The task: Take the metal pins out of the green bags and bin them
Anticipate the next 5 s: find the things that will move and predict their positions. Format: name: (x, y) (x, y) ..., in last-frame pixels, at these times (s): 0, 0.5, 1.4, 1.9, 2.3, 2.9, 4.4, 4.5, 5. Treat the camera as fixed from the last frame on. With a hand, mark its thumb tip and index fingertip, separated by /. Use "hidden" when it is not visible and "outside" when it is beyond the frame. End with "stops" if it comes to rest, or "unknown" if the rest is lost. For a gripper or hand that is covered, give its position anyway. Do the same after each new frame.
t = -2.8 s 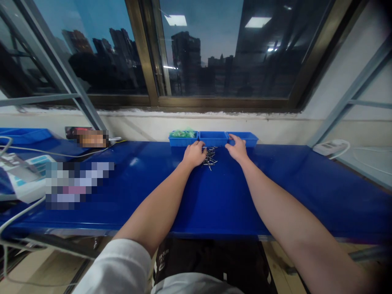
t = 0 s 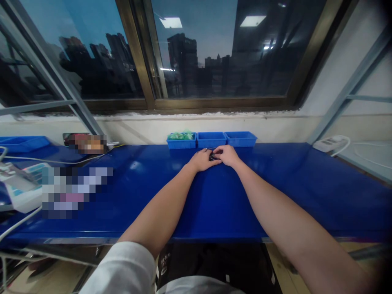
metal pin: hidden (213, 146) (231, 138) hidden hidden hidden hidden hidden hidden
left hand: (221, 162)/(213, 155) (212, 150)/(213, 151) (203, 151)/(200, 146) (217, 163)/(207, 149) (217, 162)/(207, 151) (210, 151)/(212, 150) (205, 152)/(202, 149) (206, 153)/(201, 150) (216, 159)/(207, 152)
right hand: (215, 156)/(212, 153) (212, 146)/(215, 150) (229, 145)/(232, 135) (223, 149)/(221, 146) (220, 155)/(219, 156) (214, 149)/(214, 155) (233, 142)/(235, 135) (234, 142)/(237, 135) (219, 150)/(216, 146)

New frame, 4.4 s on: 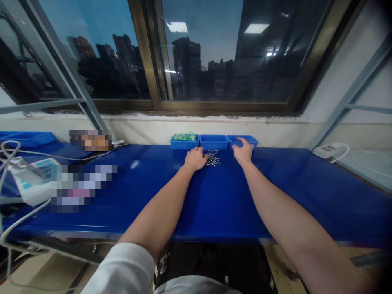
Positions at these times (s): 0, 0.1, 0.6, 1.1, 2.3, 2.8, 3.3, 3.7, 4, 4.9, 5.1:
left hand: (207, 154)/(204, 151) (207, 155)/(203, 151) (217, 161)/(209, 154) (216, 160)/(209, 154) (208, 152)/(209, 153) (209, 151)/(209, 151) (207, 154)/(206, 149) (212, 156)/(207, 150) (219, 166)/(210, 152) (215, 155)/(212, 150) (213, 152)/(213, 152)
right hand: (235, 145)/(237, 138) (236, 145)/(238, 138) (221, 152)/(218, 148) (215, 158)/(214, 158) (215, 152)/(216, 151) (220, 153)/(216, 148) unknown

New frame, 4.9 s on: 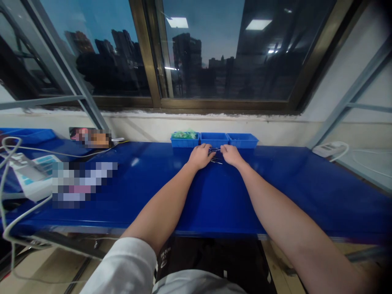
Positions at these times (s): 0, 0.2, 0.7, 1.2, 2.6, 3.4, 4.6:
left hand: (215, 153)/(212, 148) (213, 150)/(213, 150) (211, 148)/(211, 149) (209, 151)/(202, 146) (214, 160)/(208, 149) (212, 151)/(213, 152) (212, 154)/(207, 148)

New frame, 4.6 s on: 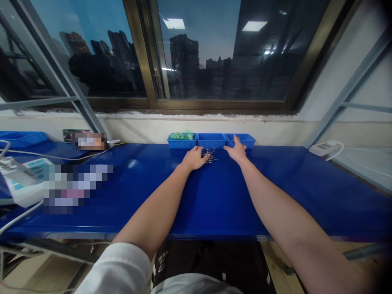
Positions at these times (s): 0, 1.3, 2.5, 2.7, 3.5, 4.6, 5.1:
metal pin: hidden (212, 150) (221, 141) (224, 138) hidden hidden hidden
left hand: (209, 155)/(204, 149) (211, 153)/(208, 145) (207, 151)/(204, 148) (207, 151)/(204, 149) (213, 158)/(206, 152) (210, 155)/(212, 154) (207, 150)/(208, 151)
right hand: (225, 147)/(233, 136) (216, 149)/(214, 153) (224, 143)/(224, 139) (226, 142)/(225, 137) (211, 157)/(211, 156) (214, 151)/(213, 153) (211, 150)/(211, 151)

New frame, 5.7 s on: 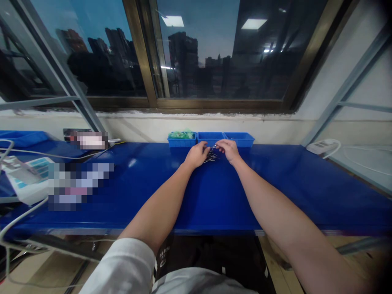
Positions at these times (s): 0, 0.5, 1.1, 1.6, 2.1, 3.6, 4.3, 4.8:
metal pin: hidden hidden hidden hidden hidden (213, 153) (210, 149) (221, 140)
left hand: (208, 148)/(208, 145) (203, 149)/(202, 144) (206, 152)/(204, 149) (207, 151)/(208, 153) (207, 149)/(208, 147) (207, 152)/(205, 149) (208, 150)/(209, 153) (205, 148)/(202, 140)
right hand: (219, 143)/(215, 145) (228, 144)/(232, 134) (216, 155)/(216, 156) (212, 152)/(211, 154) (214, 146)/(214, 146) (215, 154)/(216, 158) (212, 147)/(213, 149) (222, 145)/(221, 141)

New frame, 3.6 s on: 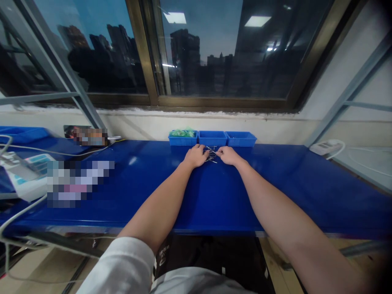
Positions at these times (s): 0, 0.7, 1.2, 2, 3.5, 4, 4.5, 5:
metal pin: (214, 152) (212, 148) (223, 139) hidden hidden hidden hidden hidden
metal pin: hidden hidden hidden hidden (212, 147) (221, 139) hidden hidden
left hand: (208, 151)/(206, 148) (210, 148)/(210, 152) (206, 147)/(203, 139) (207, 150)/(203, 145) (209, 149)/(210, 152) (206, 149)/(205, 143) (212, 155)/(208, 147) (216, 163)/(208, 149)
right hand: (216, 153)/(217, 157) (213, 146)/(214, 148) (223, 144)/(223, 140) (227, 146)/(228, 137) (214, 149)/(213, 147) (226, 141)/(224, 139) (221, 148)/(221, 141) (214, 155)/(213, 156)

